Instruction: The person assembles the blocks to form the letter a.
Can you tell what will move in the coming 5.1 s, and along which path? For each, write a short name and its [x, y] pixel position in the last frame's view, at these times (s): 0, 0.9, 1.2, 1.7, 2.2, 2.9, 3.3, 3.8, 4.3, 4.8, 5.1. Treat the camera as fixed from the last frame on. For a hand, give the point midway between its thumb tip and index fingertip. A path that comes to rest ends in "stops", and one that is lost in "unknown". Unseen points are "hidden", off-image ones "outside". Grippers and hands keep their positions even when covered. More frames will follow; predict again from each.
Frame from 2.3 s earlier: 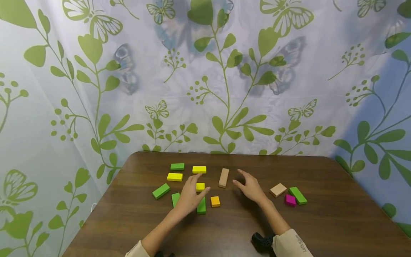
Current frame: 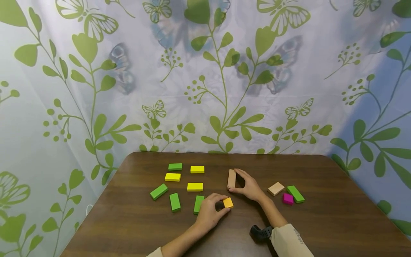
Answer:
right hand: [236, 180] [235, 181] [235, 181] [233, 183] [233, 183] [233, 183] [232, 183] [232, 184] [232, 184] [232, 188] unknown

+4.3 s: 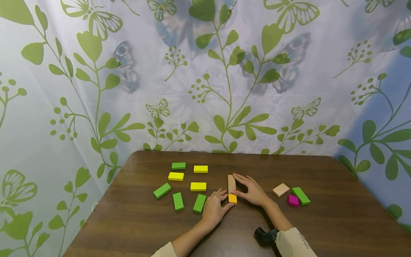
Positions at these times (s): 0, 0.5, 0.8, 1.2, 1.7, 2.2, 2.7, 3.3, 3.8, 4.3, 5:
green rectangular block: [200, 203] [200, 203] [200, 203] [200, 203] [200, 203] [199, 203] [203, 205] [225, 210] [226, 211] [228, 213] [230, 211]
left hand: [234, 199] [234, 199] [234, 199] [233, 200] [221, 202] [204, 204] [208, 207] [230, 211] [228, 212] [229, 213] [232, 211]

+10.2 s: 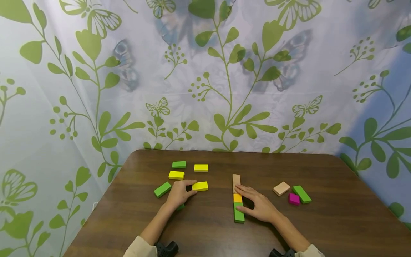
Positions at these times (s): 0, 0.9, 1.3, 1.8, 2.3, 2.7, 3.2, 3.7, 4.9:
yellow rectangular block: [200, 186] [220, 174] [224, 174] stops
yellow rectangular block: [201, 168] [201, 168] [201, 168] [201, 168] [201, 168] [201, 168] [202, 167] [203, 169] [210, 174]
left hand: [200, 187] [220, 174] [224, 174] [225, 174] [225, 174] [215, 166] [204, 165] [204, 169] [210, 175]

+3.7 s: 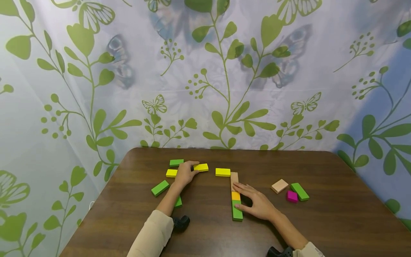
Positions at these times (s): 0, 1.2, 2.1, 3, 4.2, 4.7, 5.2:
left hand: [202, 167] [208, 173] [208, 173] [208, 173] [190, 166] [178, 170] [178, 175]

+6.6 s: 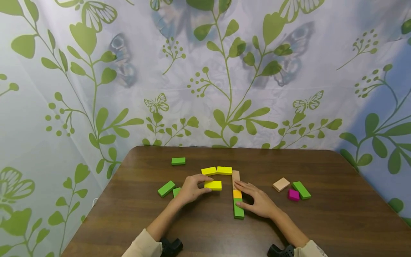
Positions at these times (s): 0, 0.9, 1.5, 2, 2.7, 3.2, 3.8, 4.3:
yellow rectangular block: [213, 186] [224, 194] stops
left hand: [215, 186] [227, 194] [227, 194] [227, 194] [227, 191] [212, 173] [186, 158] [179, 162]

